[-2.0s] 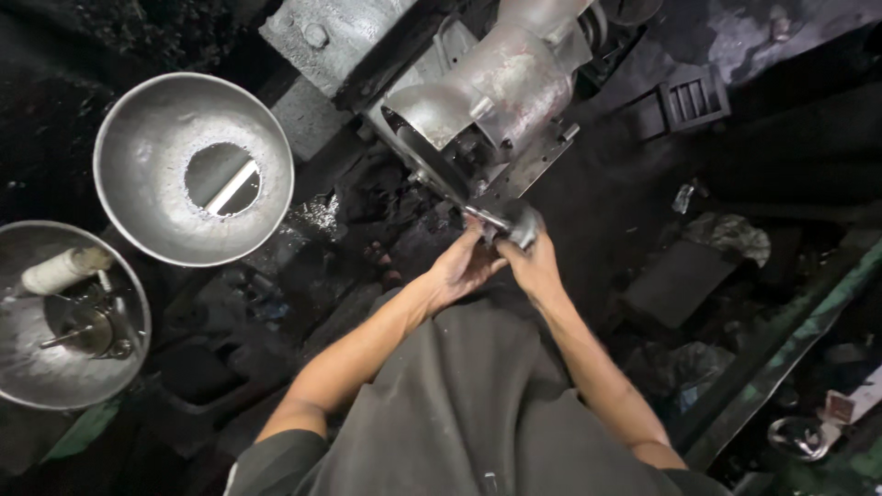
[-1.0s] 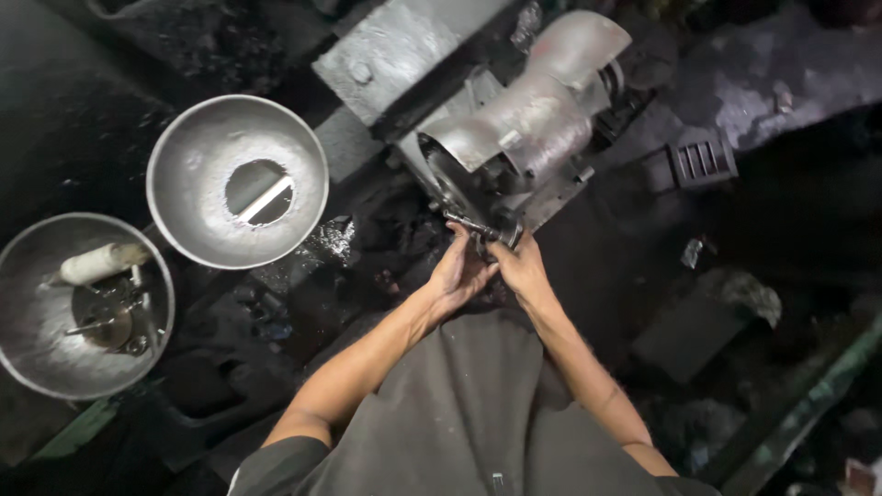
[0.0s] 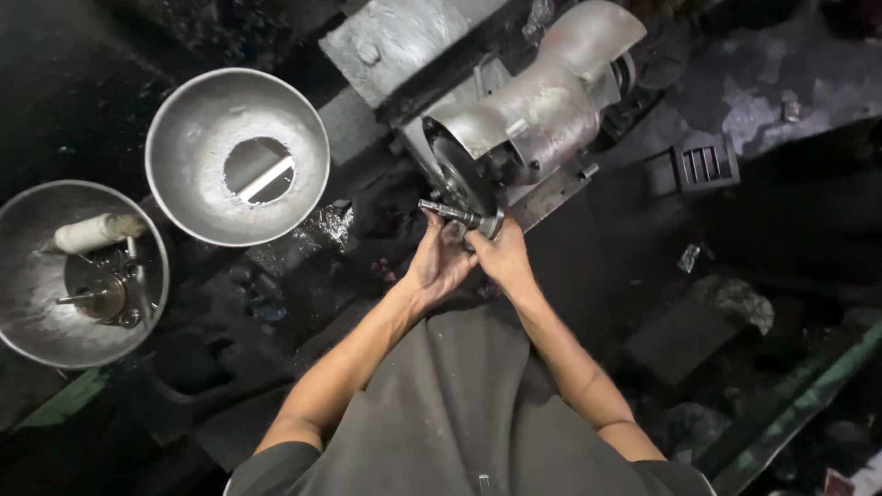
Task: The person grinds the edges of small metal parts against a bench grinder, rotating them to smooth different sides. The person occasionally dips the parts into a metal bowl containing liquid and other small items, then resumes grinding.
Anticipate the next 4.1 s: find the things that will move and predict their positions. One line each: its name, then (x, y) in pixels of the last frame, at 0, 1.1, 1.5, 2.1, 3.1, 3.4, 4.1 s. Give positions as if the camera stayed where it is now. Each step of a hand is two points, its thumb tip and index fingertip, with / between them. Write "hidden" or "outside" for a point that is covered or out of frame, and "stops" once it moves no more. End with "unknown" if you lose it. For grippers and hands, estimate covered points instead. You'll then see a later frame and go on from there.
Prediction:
silver crankshaft half with stepped shaft: (477, 222) (521, 243) (474, 217) (549, 245) (504, 224) (552, 245) (467, 210)
left hand: (429, 210)/(479, 210) (478, 238)/(518, 230) (434, 206)/(474, 204) (517, 236)/(537, 237) (461, 207)/(507, 220) (523, 232)/(554, 243) (423, 197)/(466, 197)
right hand: (470, 234)/(474, 221) (503, 258)/(524, 221) (470, 227)/(469, 204) (534, 260)/(551, 227) (497, 241)/(514, 216) (535, 264)/(566, 231) (469, 227)/(472, 194)

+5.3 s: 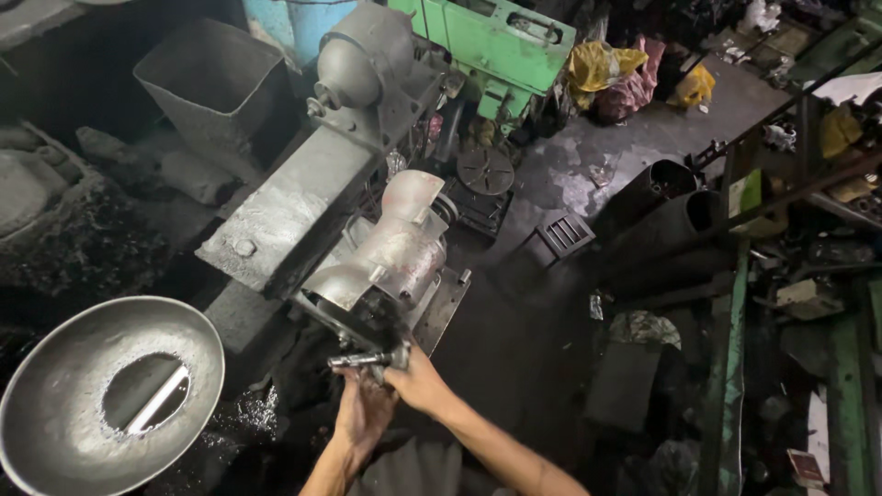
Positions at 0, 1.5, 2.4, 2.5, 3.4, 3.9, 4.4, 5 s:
silver crankshaft half with stepped shaft: (383, 358) (396, 359) (400, 364) (384, 361) (418, 364) (426, 371) (361, 460) outside
left hand: (344, 370)/(381, 360) (358, 361)/(393, 348) (353, 370)/(395, 351) (333, 371)/(381, 347) (444, 355)/(457, 366) (423, 358)/(432, 363) (350, 430)/(357, 414) outside
right hand: (389, 374)/(385, 338) (399, 375)/(393, 362) (396, 379)/(390, 351) (386, 374)/(379, 349) (434, 383)/(423, 361) (415, 358)/(406, 356) (323, 454)/(319, 455) outside

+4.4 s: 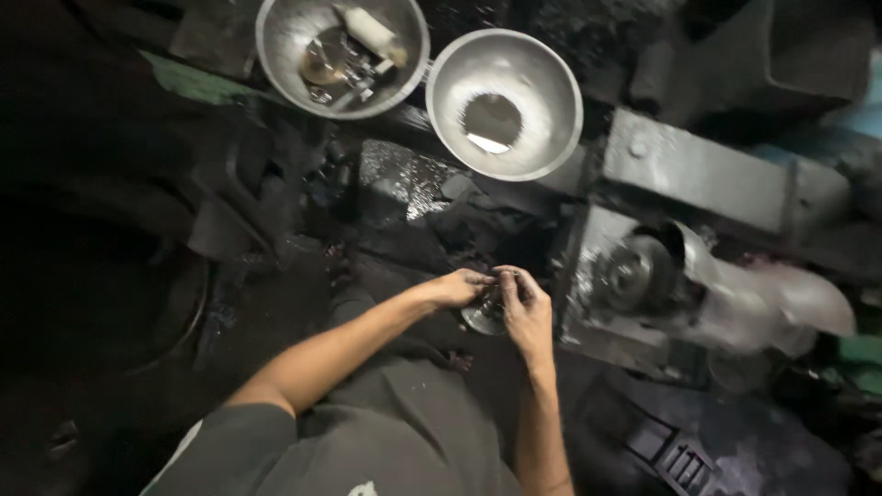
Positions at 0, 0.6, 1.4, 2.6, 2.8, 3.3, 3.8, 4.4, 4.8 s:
silver crankshaft half with stepped shaft: (487, 306) (205, 148) (153, 150) (206, 50) (223, 30) (306, 24) (313, 33) (306, 23) (287, 12)
dark-handled cleaning brush: (373, 76) (373, 76) (319, 8) (333, 11) (335, 13) outside outside (291, 45) (350, 31)
left hand: (496, 287)/(508, 290) (191, 143)/(225, 132) (105, 143)/(153, 121) (158, 23)/(207, 11) outside outside outside/(327, 1) outside/(317, 5) outside
right hand: (505, 274)/(497, 270) (251, 98)/(229, 70) (307, 8)/outside (311, 7)/outside (314, 11)/outside outside outside (288, 36)/(280, 12) (337, 30)/(333, 4)

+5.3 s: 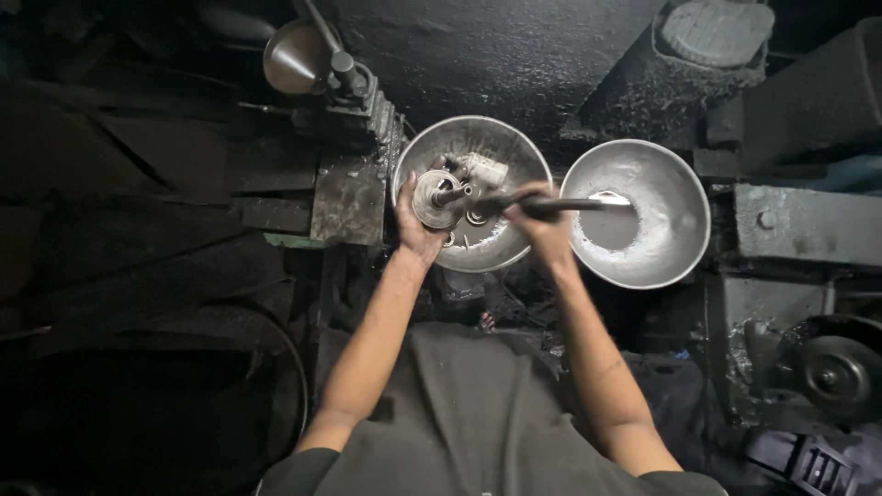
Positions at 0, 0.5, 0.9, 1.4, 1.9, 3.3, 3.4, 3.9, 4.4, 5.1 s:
silver crankshaft half with stepped shaft: (440, 198) (446, 210) (449, 212) (441, 207) (441, 209) (477, 234) stops
brass-tinted crankshaft half with hollow pin: hidden hidden hidden hidden hidden (440, 196) (439, 185) (459, 169) (446, 72) (435, 52)
dark-handled cleaning brush: (535, 205) (561, 163) (583, 178) (524, 202) (527, 200) (539, 222) stops
left hand: (407, 172)/(445, 158) (418, 183)/(458, 173) (439, 188)/(443, 179) (453, 182)/(424, 189) (460, 191)/(434, 195) (429, 237)/(425, 218) (419, 214)/(414, 198) (464, 163)/(458, 166) (422, 115)/(428, 82) (385, 91)/(411, 37)
right hand: (500, 214)/(510, 197) (530, 169)/(542, 159) (550, 173)/(564, 170) (498, 200)/(506, 195) (514, 204)/(516, 194) (446, 186)/(453, 197) (456, 189)/(457, 196) (512, 202)/(500, 193) (552, 253)/(550, 238) (536, 238)/(532, 227)

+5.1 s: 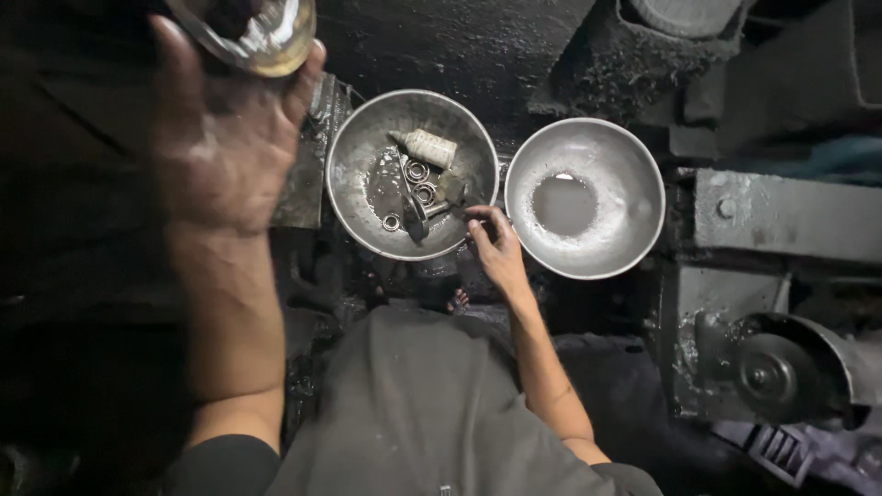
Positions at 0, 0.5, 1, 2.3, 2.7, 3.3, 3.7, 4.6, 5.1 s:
brass-tinted crankshaft half with hollow pin: (245, 25) (339, 83) (374, 133) (425, 221) (443, 350) (515, 437) outside (624, 482) (661, 456)
left hand: (163, 75)/(223, 5) (310, 104)/(343, 76) (349, 143)/(364, 114) (398, 210)/(442, 216) (437, 338)/(448, 335) (503, 460)/(528, 436) outside outside (641, 458)/(700, 452)
right hand: (471, 223)/(469, 211) (484, 242)/(481, 230) (483, 250)/(478, 235) (453, 335)/(450, 326) (452, 395)/(451, 385) (514, 452)/(509, 431) outside/(571, 487) (629, 488)/(646, 474) (639, 453)/(648, 439)

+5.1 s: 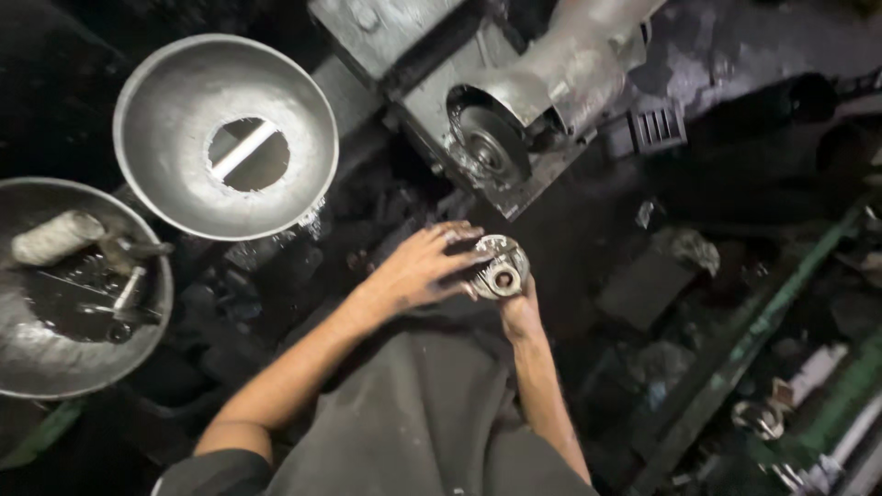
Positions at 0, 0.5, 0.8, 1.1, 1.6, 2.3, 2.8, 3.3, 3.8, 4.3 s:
brass-tinted crankshaft half with hollow pin: (498, 266) (521, 229) (523, 190) (506, 188) (501, 218) (515, 240) (488, 206) (496, 205) (514, 214) (532, 237)
left hand: (467, 295)/(492, 251) (503, 237)/(503, 223) (497, 202)/(502, 198) (483, 195)/(483, 189) (480, 232)/(479, 220) (489, 253)/(490, 220) (477, 216)/(475, 190) (481, 207)/(482, 187) (492, 214)/(498, 207) (521, 246)/(533, 220)
right hand: (499, 271)/(500, 252) (526, 240)/(520, 207) (531, 207)/(521, 176) (506, 195)/(500, 163) (490, 236)/(489, 207) (513, 246)/(496, 223) (481, 224)/(467, 216) (485, 220)/(471, 208) (502, 231)/(493, 211) (522, 261)/(517, 247)

